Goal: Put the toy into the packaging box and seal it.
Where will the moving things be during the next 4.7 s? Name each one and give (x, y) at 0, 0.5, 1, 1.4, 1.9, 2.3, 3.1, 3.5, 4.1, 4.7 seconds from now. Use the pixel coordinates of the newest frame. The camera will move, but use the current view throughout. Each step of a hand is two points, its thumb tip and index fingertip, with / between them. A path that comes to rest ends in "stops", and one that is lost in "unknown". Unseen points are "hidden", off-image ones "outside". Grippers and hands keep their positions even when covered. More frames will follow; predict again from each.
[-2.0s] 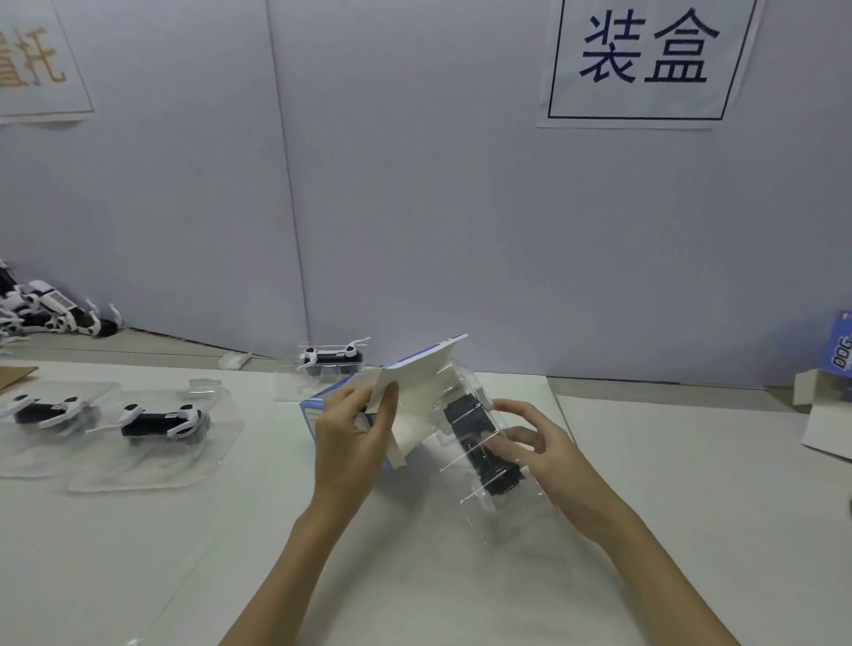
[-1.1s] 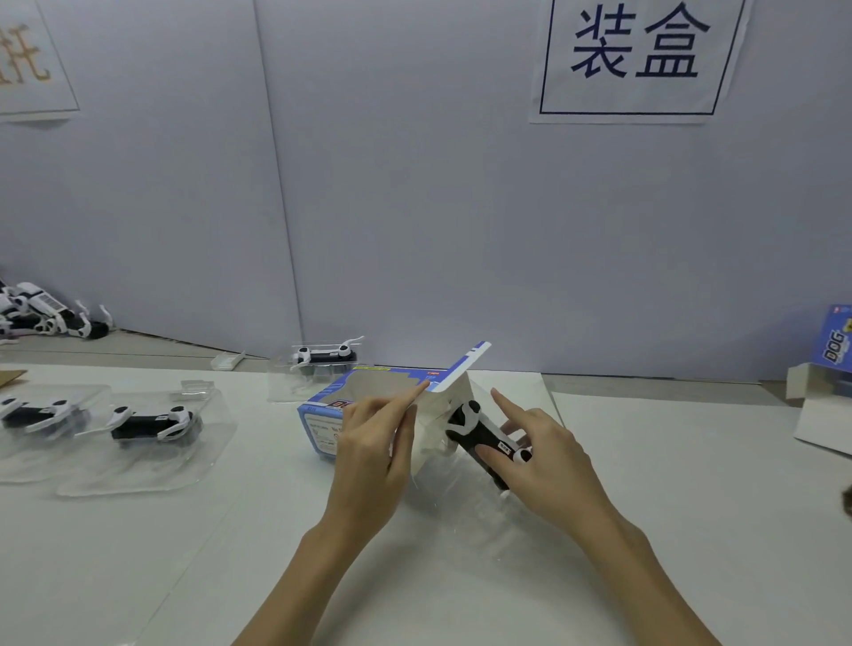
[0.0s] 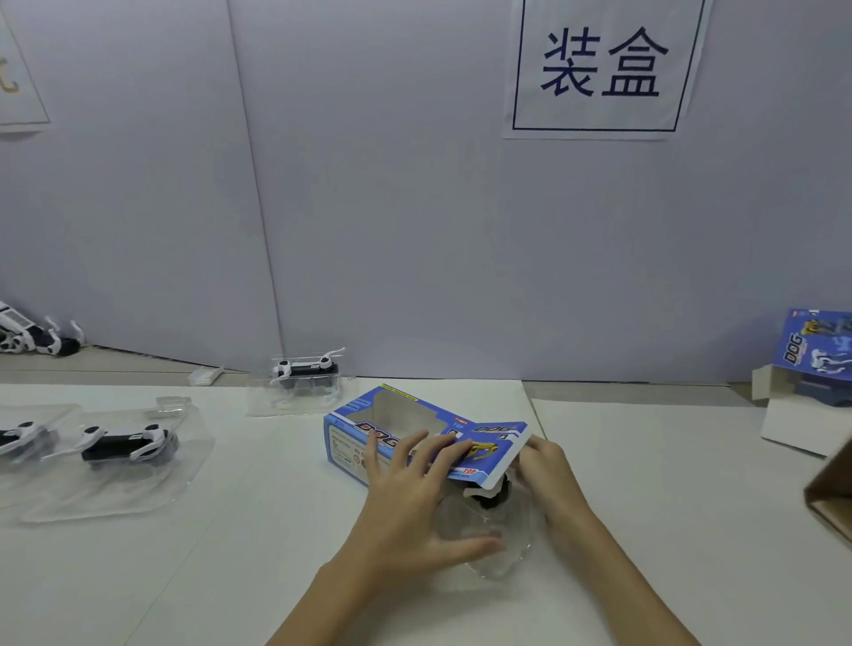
blue DOG packaging box: (410, 440) (408, 438) (421, 442) (432, 438) (442, 458) (434, 473) (442, 468) (444, 468) (428, 419) (389, 444)
robot dog toy in clear tray: (487, 499) (404, 424) (409, 423) (450, 436) (432, 395) (424, 402) (435, 402) hidden hidden hidden
left hand: (502, 543)/(475, 441) (427, 492)/(450, 446) (439, 495)/(458, 459) (475, 506)/(436, 403) (418, 421)/(386, 366) (415, 424)/(401, 384) (418, 403)/(394, 368) (424, 426)/(400, 387) (449, 449)/(384, 370) (445, 496)/(433, 403)
right hand: (515, 458)/(491, 454) (486, 467)/(477, 452) (446, 459)/(478, 464) (497, 418)/(499, 434) (486, 400)/(487, 370) (489, 406)/(476, 381) (495, 389)/(498, 344) (503, 399)/(480, 385) (466, 415)/(490, 396) (451, 428)/(464, 374)

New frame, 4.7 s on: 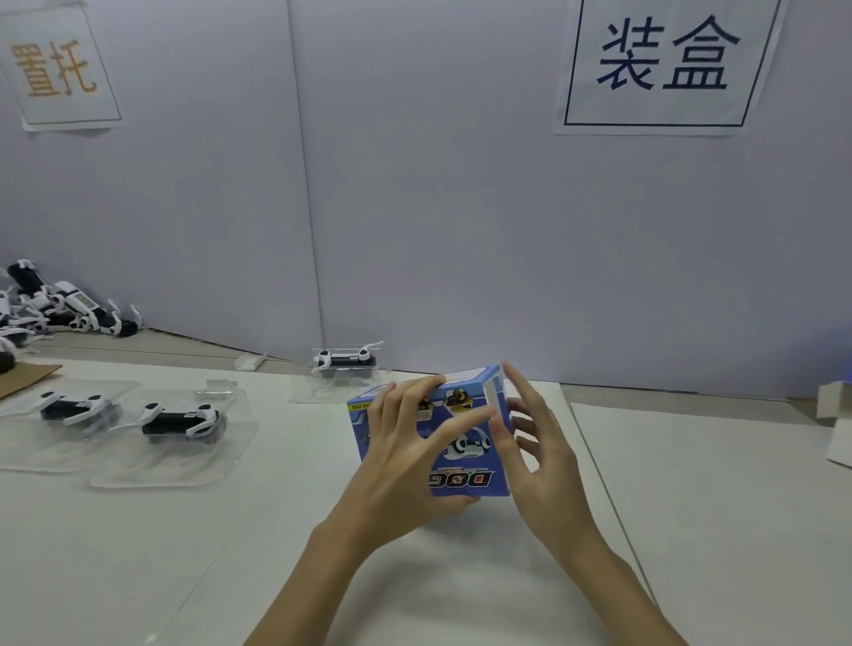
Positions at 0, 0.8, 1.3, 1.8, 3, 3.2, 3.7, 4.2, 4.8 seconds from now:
blue DOG packaging box: (433, 437) (435, 435) (433, 434) (429, 433) (430, 426) (425, 426) (421, 421) stops
left hand: (487, 494)/(478, 399) (488, 486)/(490, 410) (487, 488)/(492, 420) (488, 501)/(488, 433) (501, 473)/(480, 408) (498, 472)/(473, 407) (500, 466)/(474, 398) (505, 456)/(476, 403) (500, 459)/(472, 403)
right hand: (497, 426)/(511, 372) (504, 433)/(510, 380) (503, 429)/(503, 381) (494, 432)/(489, 382) (495, 421)/(490, 372) (489, 424)/(487, 373) (493, 424)/(486, 371) (501, 416)/(489, 365) (485, 431)/(480, 376)

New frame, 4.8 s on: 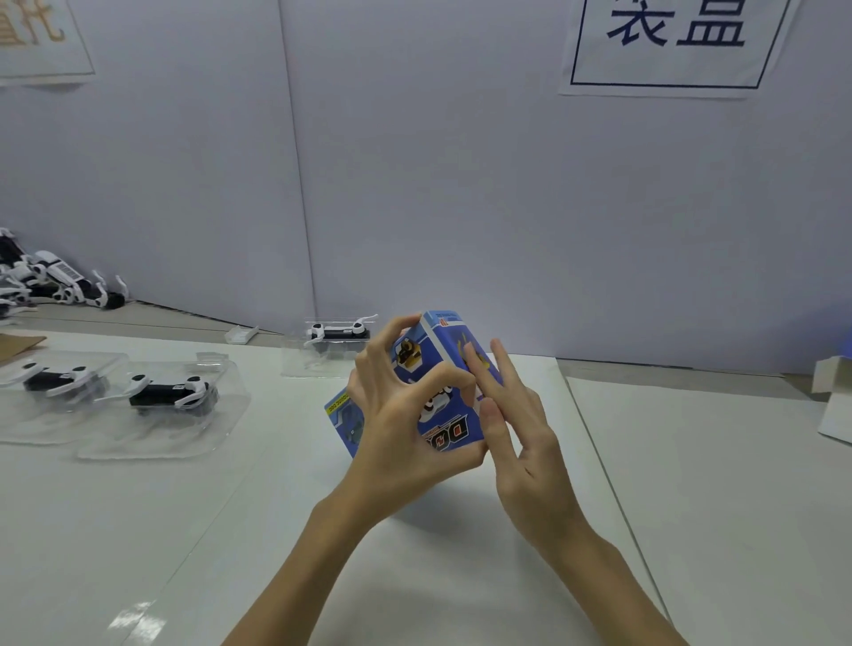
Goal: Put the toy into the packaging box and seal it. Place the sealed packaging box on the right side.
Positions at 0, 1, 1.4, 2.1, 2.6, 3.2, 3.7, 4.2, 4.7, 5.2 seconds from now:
blue DOG packaging box: (413, 394) (435, 383) (446, 398) (451, 397) (637, 296) hidden hidden hidden hidden hidden
robot dog toy in clear tray: hidden hidden hidden (454, 390) (637, 285) hidden hidden hidden hidden hidden
blue DOG packaging box: (841, 373) (841, 373) (841, 373) (841, 373) (841, 373) (841, 373) (841, 373) outside (625, 317) (570, 414)
left hand: (497, 430)/(469, 373) (487, 433)/(455, 334) (424, 401)/(379, 361) (425, 387)/(419, 370) (383, 363)/(403, 377) (460, 466)/(454, 444) (452, 456)/(453, 437) (458, 466)/(458, 441) (474, 448)/(453, 379) (461, 397)/(441, 342)
right hand: (482, 402)/(478, 345) (493, 400)/(498, 347) (482, 432)/(524, 347) (515, 395)/(505, 388) (693, 330)/(672, 348) (617, 412)/(597, 401) (763, 393)/(788, 385) (697, 391)/(733, 364) (605, 376)/(594, 365) (585, 372)/(589, 366)

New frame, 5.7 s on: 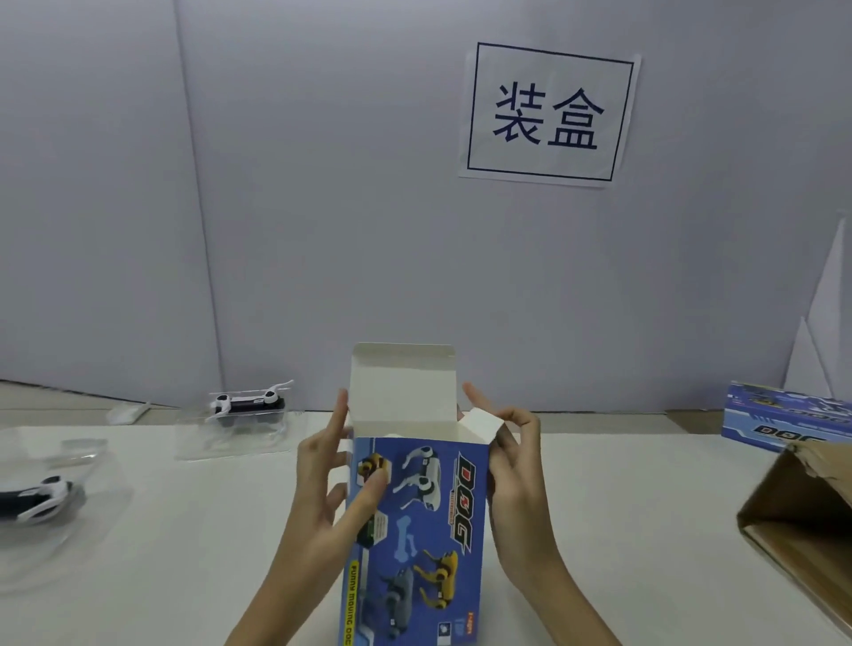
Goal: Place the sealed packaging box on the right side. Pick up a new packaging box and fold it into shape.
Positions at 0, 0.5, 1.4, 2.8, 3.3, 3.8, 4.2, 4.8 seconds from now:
blue DOG packaging box: (414, 533) (395, 538) (394, 548) hidden hidden (266, 489) (285, 472) (284, 456)
robot dog toy in clear tray: (27, 505) (27, 505) (27, 505) (27, 505) (33, 517) (260, 367) (429, 450) (400, 501)
left hand: (378, 467)/(336, 398) (357, 468)/(337, 402) (374, 451)/(343, 410) unknown
right hand: (478, 428)/(486, 419) (454, 455)/(446, 415) (457, 437)/(469, 410) (199, 477)/(191, 465) (54, 517)/(90, 480) (261, 387)/(286, 375) (427, 490)/(419, 473) (411, 505)/(396, 470)

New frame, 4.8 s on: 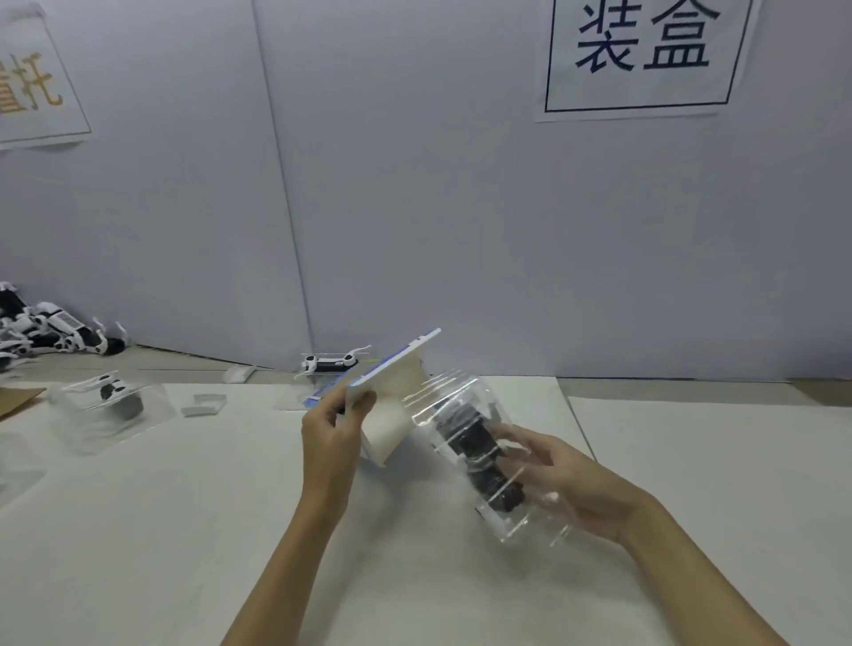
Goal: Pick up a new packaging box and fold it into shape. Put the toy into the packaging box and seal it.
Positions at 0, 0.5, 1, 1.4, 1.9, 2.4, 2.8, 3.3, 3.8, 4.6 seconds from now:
blue DOG packaging box: (373, 404) (394, 409) (388, 403) (393, 414) (427, 429) (443, 436) (488, 420) (467, 468) (473, 479) (469, 426)
robot dog toy in clear tray: (481, 457) (492, 431) (503, 428) (503, 435) (482, 455) (436, 420) (494, 420) (461, 391) (469, 404) hidden
left hand: (370, 399)/(378, 400) (390, 403)/(402, 408) (387, 404)/(406, 403) (411, 425)/(434, 387) (453, 447)/(482, 418) (475, 452)/(496, 430) (487, 467)/(436, 373) (418, 397)/(404, 362) (441, 406)/(439, 405) (478, 440)/(417, 367)
right hand: (492, 461)/(475, 427) (494, 437)/(501, 387) (507, 435)/(520, 380) (504, 438)/(516, 376) (525, 429)/(513, 390) (500, 449)/(496, 434) (553, 370)/(548, 387) (509, 400)/(518, 346) (526, 385)/(535, 360) (514, 403)/(530, 392)

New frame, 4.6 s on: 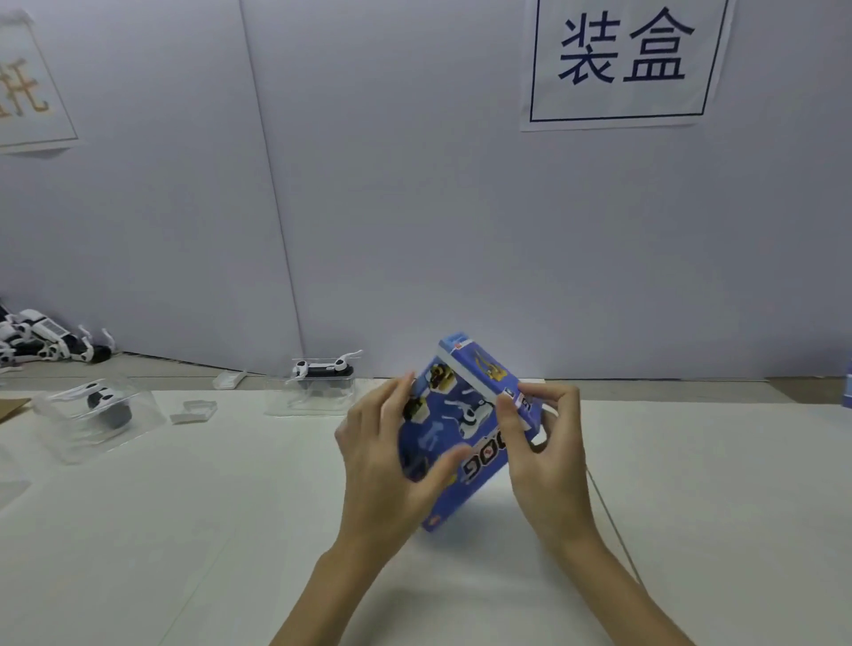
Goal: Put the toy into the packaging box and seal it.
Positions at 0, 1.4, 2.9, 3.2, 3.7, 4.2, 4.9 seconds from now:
blue DOG packaging box: (459, 429) (405, 445) (392, 440) (388, 445) (390, 447) (384, 447) (391, 445)
left hand: (468, 442)/(408, 372) (480, 486)/(462, 407) (478, 471)/(450, 401) (477, 470)/(462, 398) (482, 468)/(462, 414) (481, 468)/(470, 414) (484, 460)/(453, 376)
right hand: (503, 405)/(518, 395) (475, 434)/(470, 380) (469, 422)/(458, 375) (469, 420)/(453, 380) (475, 423)/(455, 380) (472, 422)/(454, 385) (454, 435)/(451, 385)

